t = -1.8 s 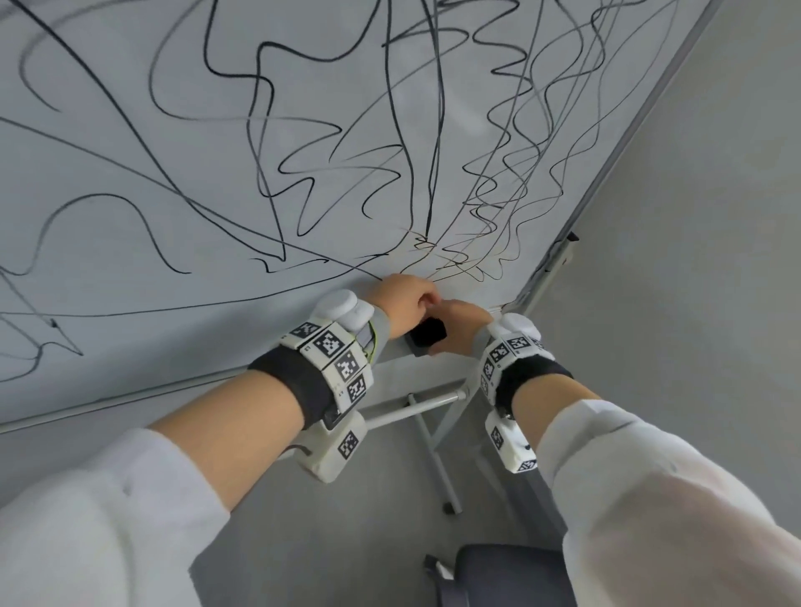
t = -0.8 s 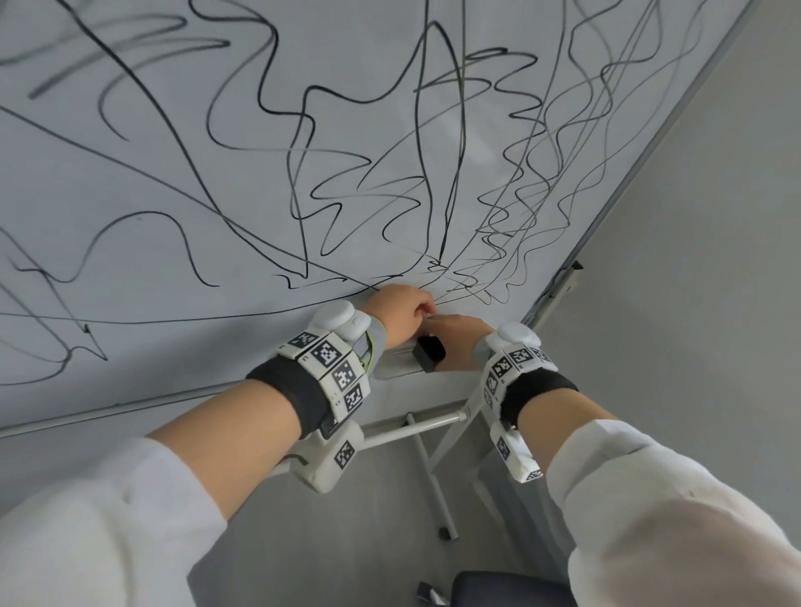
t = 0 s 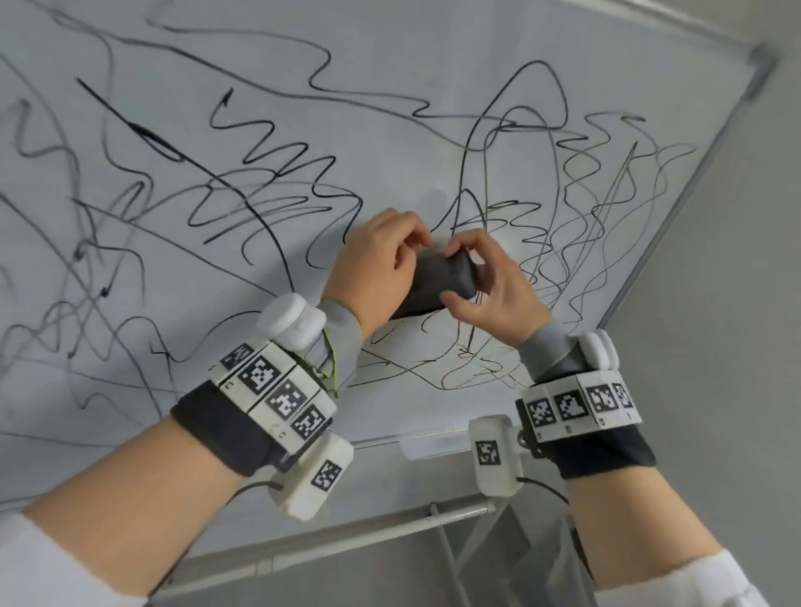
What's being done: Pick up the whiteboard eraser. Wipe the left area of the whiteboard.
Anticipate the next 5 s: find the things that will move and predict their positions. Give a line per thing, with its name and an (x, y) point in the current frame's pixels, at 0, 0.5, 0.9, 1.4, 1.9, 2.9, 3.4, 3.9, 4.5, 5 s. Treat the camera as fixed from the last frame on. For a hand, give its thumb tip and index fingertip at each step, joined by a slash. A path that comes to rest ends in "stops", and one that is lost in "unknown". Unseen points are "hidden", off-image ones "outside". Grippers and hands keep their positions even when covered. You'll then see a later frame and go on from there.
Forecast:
dark gray whiteboard eraser: (434, 282) (426, 237) (432, 211) (376, 239) (347, 249) (314, 202) (304, 176) (305, 161) (351, 92) (292, 147)
left hand: (397, 246)/(423, 244) (358, 182)/(395, 162) (322, 102)/(342, 1) (307, 55)/outside (285, 103)/(299, 3) (226, 118)/(234, 54) (225, 166)/(227, 80) (203, 163)/(221, 78) (203, 162)/(219, 79) (198, 159)/(213, 74)
right hand: (444, 294)/(446, 252) (426, 280)/(447, 217) (426, 251)/(465, 196) (382, 273)/(397, 199) (359, 280)/(357, 209) (316, 237)/(315, 164) (309, 213)/(316, 135) (312, 202)/(314, 120) (336, 142)/(381, 52) (290, 199)/(310, 105)

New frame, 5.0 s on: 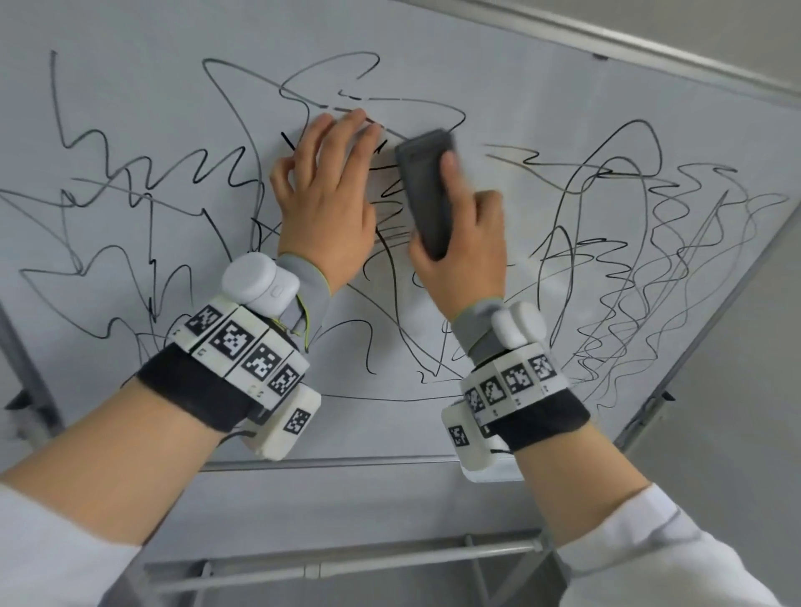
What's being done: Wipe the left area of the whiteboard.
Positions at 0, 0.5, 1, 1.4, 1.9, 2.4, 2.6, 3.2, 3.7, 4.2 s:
dark gray whiteboard eraser: (429, 192) (410, 179) (388, 177) (384, 166) (432, 151) (380, 193) (405, 137) (378, 118) (333, 136) (336, 112)
left hand: (354, 199)/(372, 129) (331, 200)/(357, 135) (318, 199)/(338, 143) (315, 201)/(332, 168) (314, 198)/(333, 174) (315, 200)/(330, 176) (308, 198)/(324, 172) (297, 193)/(314, 161) (282, 193)/(294, 156) (259, 195)/(274, 162)
right hand: (415, 234)/(450, 157) (396, 223)/(430, 141) (381, 223)/(403, 140) (382, 214)/(404, 126) (413, 194)/(456, 112) (386, 232)/(388, 159) (414, 187)/(422, 107) (386, 172)/(397, 82) (340, 186)/(346, 100) (336, 168)/(353, 74)

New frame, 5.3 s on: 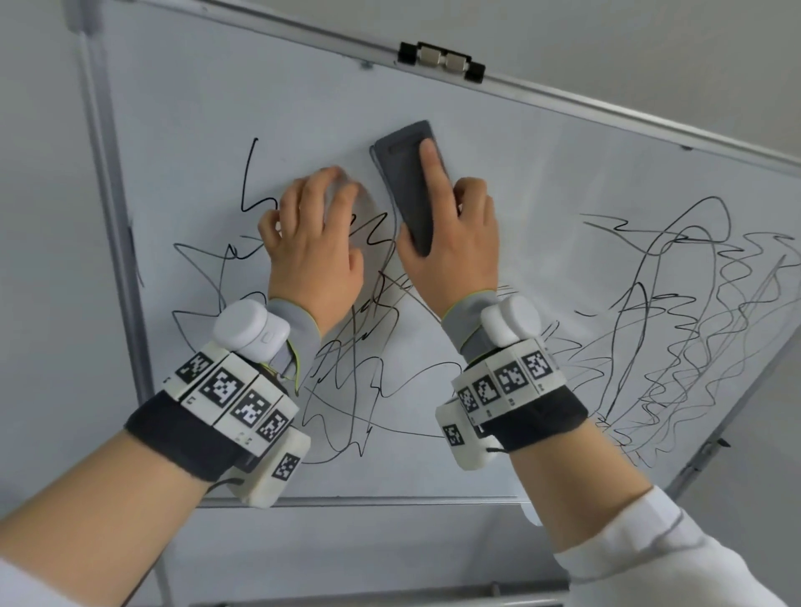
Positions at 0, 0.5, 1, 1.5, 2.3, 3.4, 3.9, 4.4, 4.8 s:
dark gray whiteboard eraser: (409, 184) (385, 195) (392, 193) (433, 202) (437, 185) (372, 182) (352, 189) (324, 176) (289, 169)
left hand: (335, 254)/(352, 194) (329, 251)/(343, 192) (317, 240)/(328, 191) (328, 229)/(337, 170) (335, 225)/(348, 174) (287, 213)/(303, 160) (256, 204)/(270, 136) (225, 207)/(238, 140) (198, 207)/(212, 137)
right hand: (406, 225)/(426, 153) (388, 237)/(396, 167) (396, 237)/(401, 166) (429, 242)/(443, 173) (429, 224)/(455, 154) (369, 222)/(391, 149) (348, 229)/(366, 153) (320, 215)/(338, 146) (291, 217)/(301, 141)

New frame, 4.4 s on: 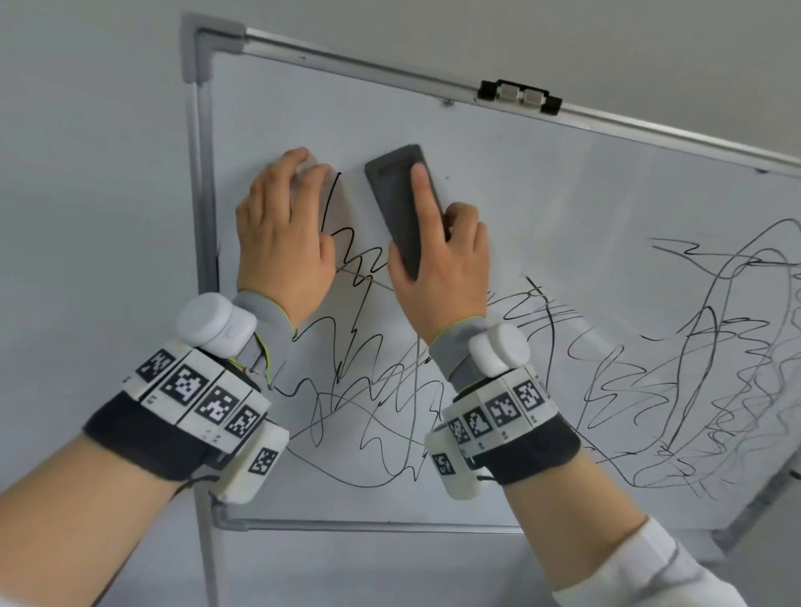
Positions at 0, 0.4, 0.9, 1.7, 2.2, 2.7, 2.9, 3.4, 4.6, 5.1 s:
dark gray whiteboard eraser: (402, 207) (369, 200) (359, 186) (420, 202) (402, 222) (362, 229) (386, 217) (338, 247) (312, 276) (304, 276)
left hand: (307, 237)/(322, 174) (285, 238)/(298, 172) (258, 247)/(273, 188) (282, 242)/(296, 190) (289, 246)/(307, 192) (278, 245)/(298, 194) (261, 252)/(287, 199) (245, 262)/(275, 204) (216, 285)/(243, 235) (210, 291)/(218, 223)
right hand: (395, 243)/(418, 178) (368, 245)/(382, 174) (363, 234)/(371, 158) (412, 236)/(441, 171) (395, 255)/(422, 191) (359, 265)/(379, 200) (371, 256)/(402, 192) (340, 286)/(349, 220) (320, 307)/(319, 251) (316, 310)/(309, 252)

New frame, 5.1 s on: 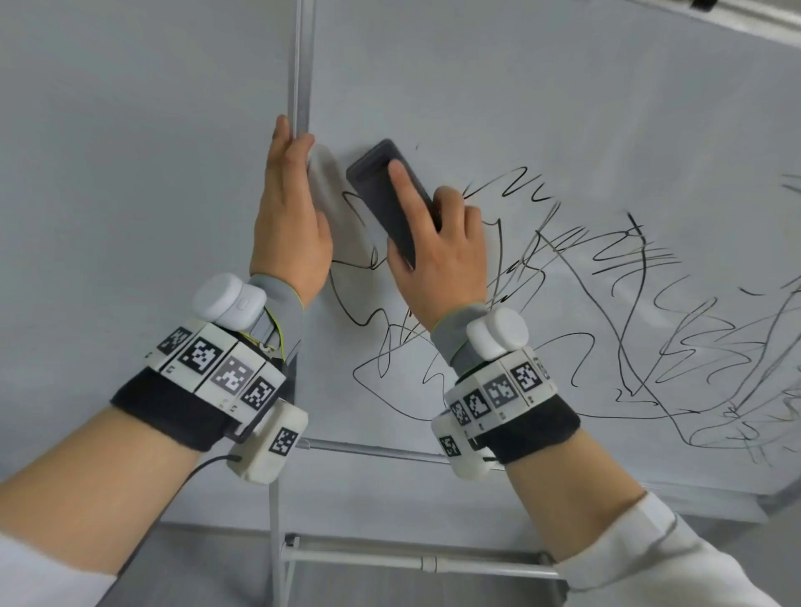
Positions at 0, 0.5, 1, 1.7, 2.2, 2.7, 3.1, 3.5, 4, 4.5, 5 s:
dark gray whiteboard eraser: (389, 199) (377, 202) (365, 228) (373, 188) (358, 205) (335, 191) (359, 190) (414, 152) (365, 276) (356, 288) (351, 309)
left hand: (293, 210)/(303, 135) (294, 226)/(282, 138) (281, 226)/(277, 143) (284, 228)/(277, 144) (279, 232)/(283, 146) (287, 220)/(286, 146) (279, 223)/(292, 150) (276, 222)/(287, 145) (285, 225)/(284, 145) (285, 230)/(276, 157) (284, 239)/(279, 172)
right hand: (399, 238)/(398, 172) (392, 244)/(392, 174) (387, 265)/(376, 200) (398, 236)/(391, 163) (384, 247)/(368, 174) (363, 234)/(340, 161) (384, 234)/(368, 159) (428, 204)/(435, 122) (386, 309)/(365, 251) (384, 315)/(356, 263) (377, 336)/(356, 284)

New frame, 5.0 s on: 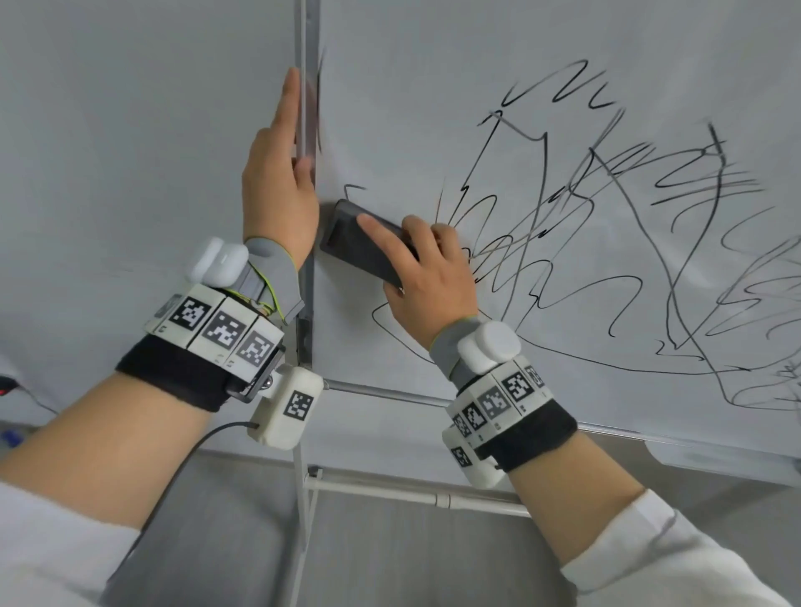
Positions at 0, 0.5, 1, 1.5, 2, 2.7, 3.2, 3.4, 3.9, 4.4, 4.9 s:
dark gray whiteboard eraser: (368, 243) (365, 243) (374, 270) (379, 269) (365, 246) (364, 205) (380, 207) (391, 227) (401, 257) (399, 264) (398, 289)
left hand: (293, 159)/(284, 74) (289, 162)/(280, 78) (290, 163)/(286, 76) (289, 166)/(297, 145) (291, 174)/(296, 164) (282, 168)/(295, 171) (298, 179)/(300, 170) (307, 189)/(302, 172) (309, 203)/(299, 188) (320, 227)/(302, 210) (332, 248)/(299, 230)
right hand: (396, 275)/(374, 214) (401, 268)/(369, 218) (408, 291)/(373, 247) (409, 291)/(377, 242) (398, 276)/(368, 221) (401, 234)/(365, 174) (412, 241)/(385, 178) (420, 258)/(396, 201) (428, 281)/(408, 232) (429, 286)/(410, 241) (434, 302)/(406, 266)

